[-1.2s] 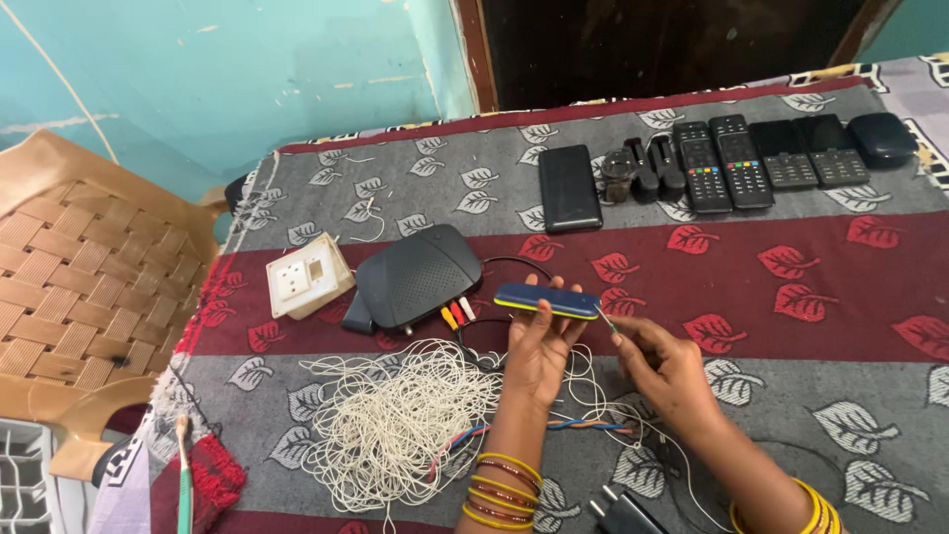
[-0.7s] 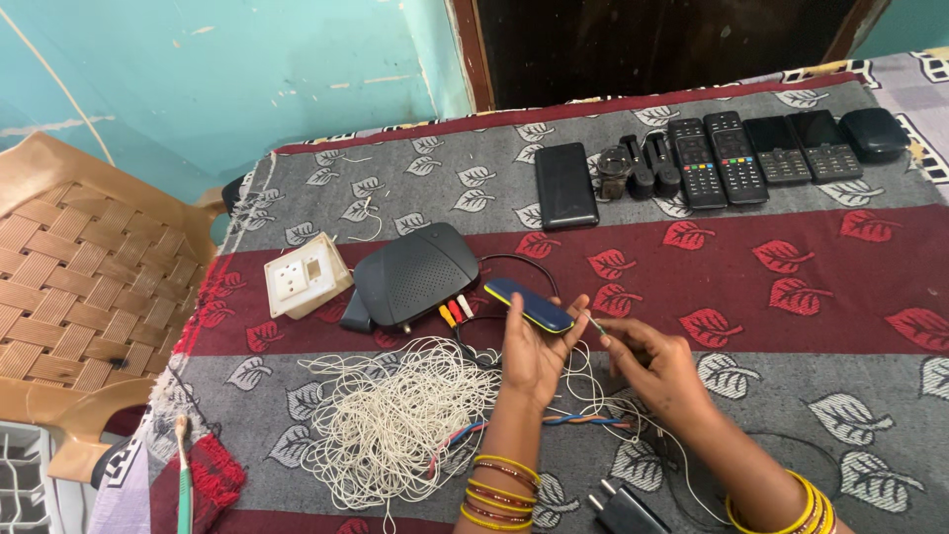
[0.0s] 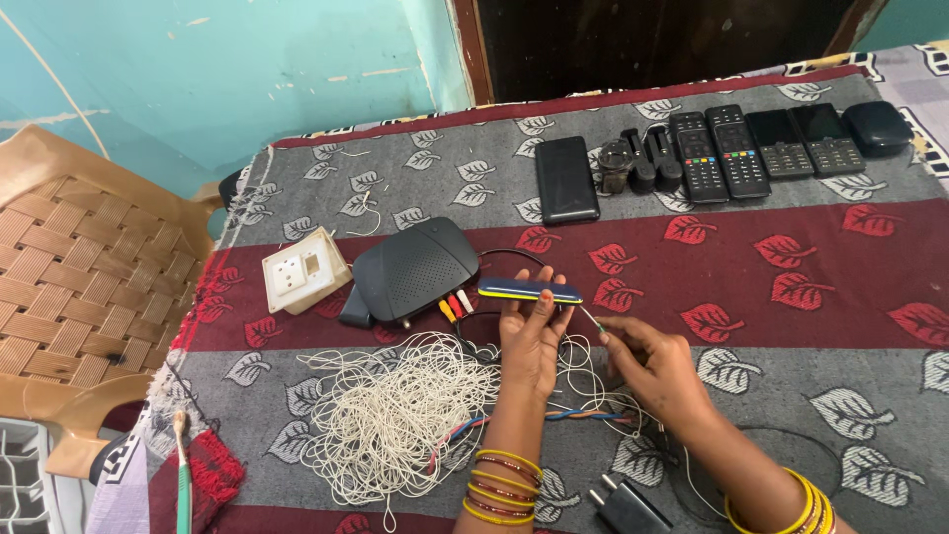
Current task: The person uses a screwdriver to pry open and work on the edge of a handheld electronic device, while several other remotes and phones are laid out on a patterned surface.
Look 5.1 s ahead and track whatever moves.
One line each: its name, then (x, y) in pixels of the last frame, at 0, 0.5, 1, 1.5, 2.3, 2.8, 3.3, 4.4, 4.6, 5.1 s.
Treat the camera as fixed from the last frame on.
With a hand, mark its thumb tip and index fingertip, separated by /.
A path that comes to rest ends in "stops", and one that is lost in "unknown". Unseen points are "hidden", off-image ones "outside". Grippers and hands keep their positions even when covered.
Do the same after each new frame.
blue phone with yellow trim: (529, 292) (532, 290) (536, 287) (536, 285) (528, 290) (601, 320) (620, 329) (523, 298) stops
small green-handled screwdriver: (603, 332) (603, 333) (607, 336) (604, 339) (618, 313) (670, 312) (672, 336) (592, 348) stops
left hand: (547, 296)/(527, 273) (552, 299)/(527, 269) (565, 303)/(533, 267) (569, 306)/(541, 271) (541, 293)/(527, 281) (610, 343)/(611, 304) (606, 347)/(598, 285) (525, 296)/(497, 269) (512, 292)/(485, 263) (512, 293)/(499, 259)
right hand: (604, 341)/(599, 322) (606, 343)/(598, 324) (612, 343)/(602, 327) (605, 348)/(596, 339) (616, 331)/(611, 320) (621, 341)/(625, 291) (620, 359)/(667, 345) (596, 357)/(589, 338) stops

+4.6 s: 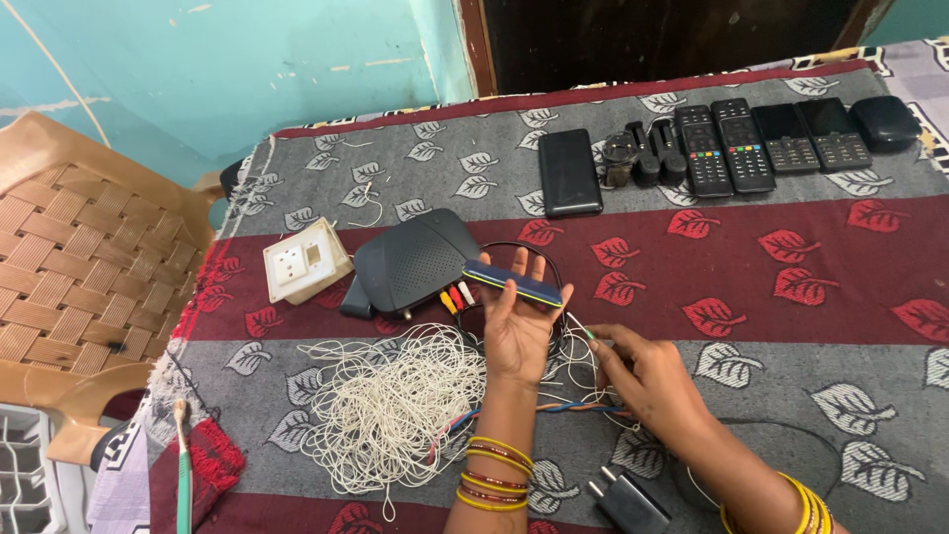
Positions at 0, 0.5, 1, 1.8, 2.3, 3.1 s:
blue phone with yellow trim: (513, 283) (519, 283) (522, 282) (522, 281) (523, 282) (546, 282)
small green-handled screwdriver: (590, 337) (591, 337) (592, 338) (593, 332) (595, 334) (609, 328)
left hand: (510, 284)/(484, 255) (510, 285)/(498, 251) (520, 285)/(504, 249) (538, 292)/(506, 251) (540, 292)/(506, 250) (569, 297)/(529, 263)
right hand: (597, 348)/(589, 332) (595, 347)/(584, 327) (598, 347)/(586, 331) (601, 343)/(590, 332) (602, 346)/(592, 332) (607, 328)/(593, 318)

